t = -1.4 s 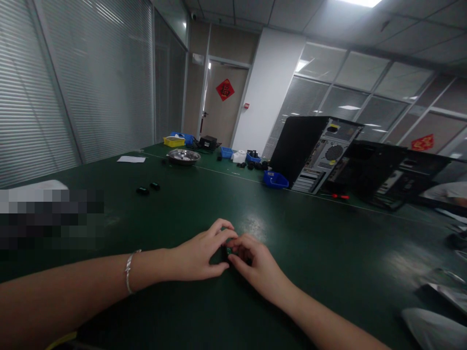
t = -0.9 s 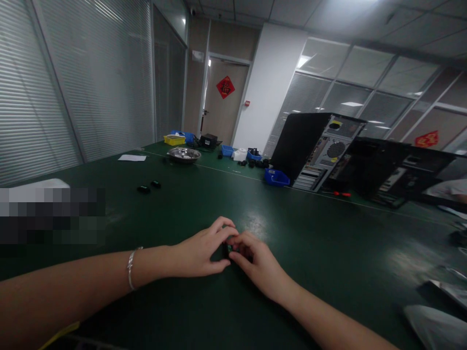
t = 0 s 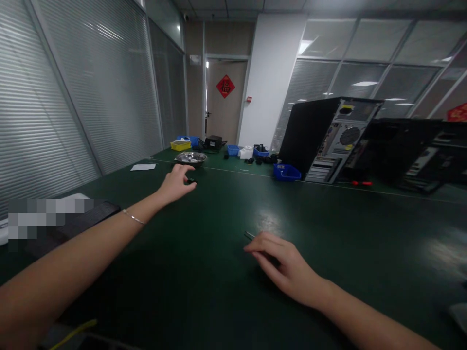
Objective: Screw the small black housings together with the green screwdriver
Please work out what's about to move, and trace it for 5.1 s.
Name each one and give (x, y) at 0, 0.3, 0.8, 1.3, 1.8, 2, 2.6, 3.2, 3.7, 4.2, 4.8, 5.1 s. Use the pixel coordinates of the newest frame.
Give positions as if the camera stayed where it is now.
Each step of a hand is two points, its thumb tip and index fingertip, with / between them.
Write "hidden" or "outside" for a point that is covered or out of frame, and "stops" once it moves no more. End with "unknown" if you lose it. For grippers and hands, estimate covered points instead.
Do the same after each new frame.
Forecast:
small black housing: (188, 181) (183, 182) (176, 185) stops
small black housing: (156, 196) (156, 196) (156, 196) (176, 204) (227, 232) (228, 228) (230, 240) (234, 245) (236, 246) (238, 246) (242, 245) (231, 240)
green screwdriver: (261, 244) (261, 244) (261, 244) (265, 242) (263, 242) (262, 242) (263, 244) (263, 251) (262, 251) (264, 253) (265, 251) (266, 247)
tiny green circuit board: hidden hidden hidden hidden hidden hidden (230, 238) (233, 243) (235, 243) (237, 244) (240, 242) (232, 238)
left hand: (196, 185)/(196, 172) (181, 181)/(179, 172) (177, 179)/(170, 175) (179, 211)/(183, 195) (228, 240)/(237, 219) (231, 236)/(233, 222) (231, 248)/(238, 238) (236, 250)/(238, 247) (238, 250)/(241, 247) (239, 252)/(242, 248) (242, 250)/(245, 247) (236, 247)/(239, 238)
right hand: (257, 254)/(244, 252) (255, 256)/(242, 256) (258, 259)/(243, 258) (263, 238)/(253, 232) (260, 245)/(253, 243) (258, 243)/(251, 242) (258, 249)/(254, 243) (256, 256)/(251, 247) (257, 259)/(249, 252) (258, 258)/(247, 251) (256, 256)/(249, 252) (257, 251)/(248, 244)

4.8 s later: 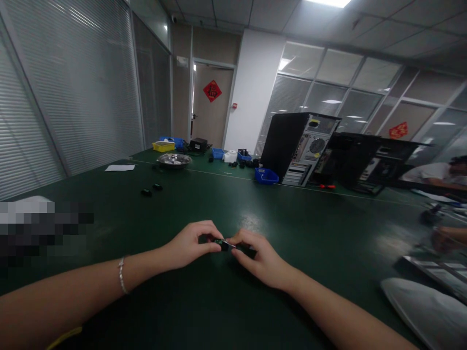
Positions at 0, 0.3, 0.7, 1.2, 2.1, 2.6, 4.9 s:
small black housing: (221, 244) (211, 240) (210, 243) (216, 247) (216, 247) (218, 241) (215, 246)
left hand: (221, 248)/(224, 246) (216, 247)/(219, 238) (208, 235)/(219, 236) (213, 255)/(220, 245) (217, 252)/(220, 248) (218, 245)/(221, 243) unknown

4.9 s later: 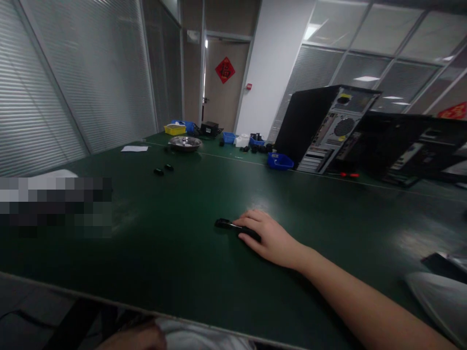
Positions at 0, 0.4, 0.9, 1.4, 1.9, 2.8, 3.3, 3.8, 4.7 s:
green screwdriver: (245, 230) (255, 216) (254, 216) (254, 218) stops
tiny green circuit board: hidden hidden (230, 207) (233, 204) (235, 202) (240, 206) (235, 208) (232, 210) (233, 214)
right hand: (243, 235)/(233, 226) (248, 222)/(241, 213) (250, 211)/(242, 208) (233, 209)/(233, 203) (235, 205)/(236, 199) (242, 209)/(237, 198) (234, 215)/(230, 205) (234, 220)/(225, 207) (233, 220)/(232, 213)

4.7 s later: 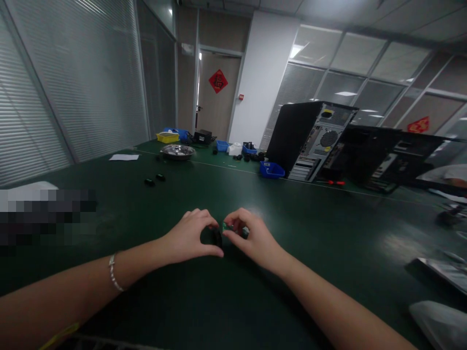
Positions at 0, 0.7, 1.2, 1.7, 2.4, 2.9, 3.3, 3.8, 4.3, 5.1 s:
small black housing: (217, 238) (212, 238) (213, 238) (216, 242) (220, 244) (223, 246) (222, 248) (222, 247) (223, 244) (218, 243)
green screwdriver: (244, 233) hidden hidden hidden hidden (252, 239) (252, 239) (250, 235) stops
tiny green circuit board: (225, 227) (218, 235) (219, 237) hidden hidden hidden hidden hidden (223, 241) (218, 240)
left hand: (224, 253)/(219, 232) (224, 253)/(218, 236) (224, 255)/(216, 237) (219, 257)/(216, 234) (215, 244)/(222, 248) (218, 252)/(227, 252) (213, 252)/(225, 253) (212, 250)/(221, 253) (208, 233)/(224, 239) (212, 240)/(223, 235)
right hand: (226, 235)/(225, 226) (221, 241)/(217, 234) (222, 243)/(218, 238) (221, 245)/(219, 239) (227, 241)/(223, 234) (241, 248)/(240, 237) (242, 246)/(241, 236) (241, 242)/(241, 236) (240, 242)/(241, 235) (241, 236)/(239, 233)

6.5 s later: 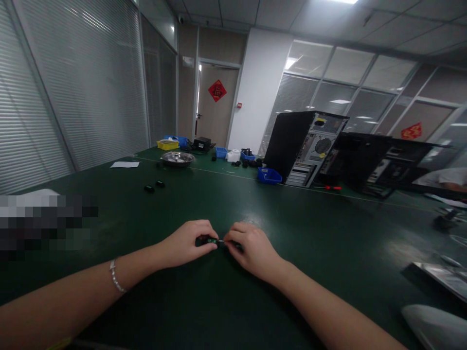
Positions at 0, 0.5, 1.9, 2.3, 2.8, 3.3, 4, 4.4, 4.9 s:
green screwdriver: (235, 245) (235, 248) (235, 246) (235, 248) (232, 246) (238, 242) (261, 221) (243, 229) (244, 234)
left hand: (217, 247)/(220, 243) (217, 251)/(218, 245) (219, 247)/(218, 245) (218, 246)/(219, 244) (219, 244)/(219, 243) (219, 245)/(219, 239) (202, 235)/(218, 240) (196, 229)/(211, 232) (211, 243)/(217, 237)
right hand: (228, 244)/(224, 245) (226, 247)/(218, 244) (227, 245)/(218, 243) (226, 245)/(217, 243) (226, 244)/(217, 241) (230, 238)/(221, 236) (246, 213)/(246, 216) (235, 234)/(230, 226) (235, 235)/(226, 231)

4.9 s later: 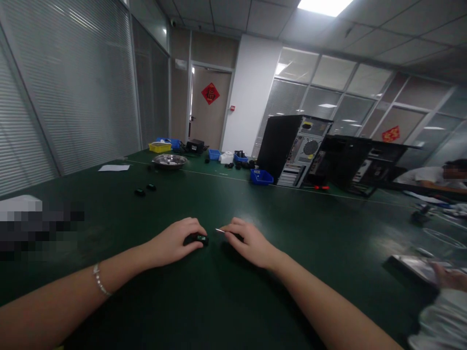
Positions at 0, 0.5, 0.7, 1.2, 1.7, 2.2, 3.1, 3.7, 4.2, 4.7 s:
green screwdriver: (235, 235) (222, 240) (223, 241) (222, 243) (224, 242) (226, 242) (236, 233) (242, 236) (242, 236) hidden
tiny green circuit board: (201, 237) (203, 236) (203, 236) (204, 238) hidden hidden (184, 243) hidden hidden (218, 227)
left hand: (203, 245)/(209, 240) (207, 242)/(210, 237) (207, 244)/(211, 239) (207, 246)/(211, 241) (208, 242)/(211, 239) (208, 243)/(212, 239) (190, 226)/(193, 226) (187, 242)/(188, 242) (207, 242)/(207, 230) (211, 238)/(209, 232)
right hand: (226, 236)/(217, 233) (220, 245)/(209, 236) (221, 244)/(210, 234) (220, 243)/(208, 238) (218, 241)/(207, 236) (218, 242)/(208, 237) (230, 232)/(223, 227) (243, 212)/(254, 190) (212, 238)/(204, 233) (220, 230)/(213, 224)

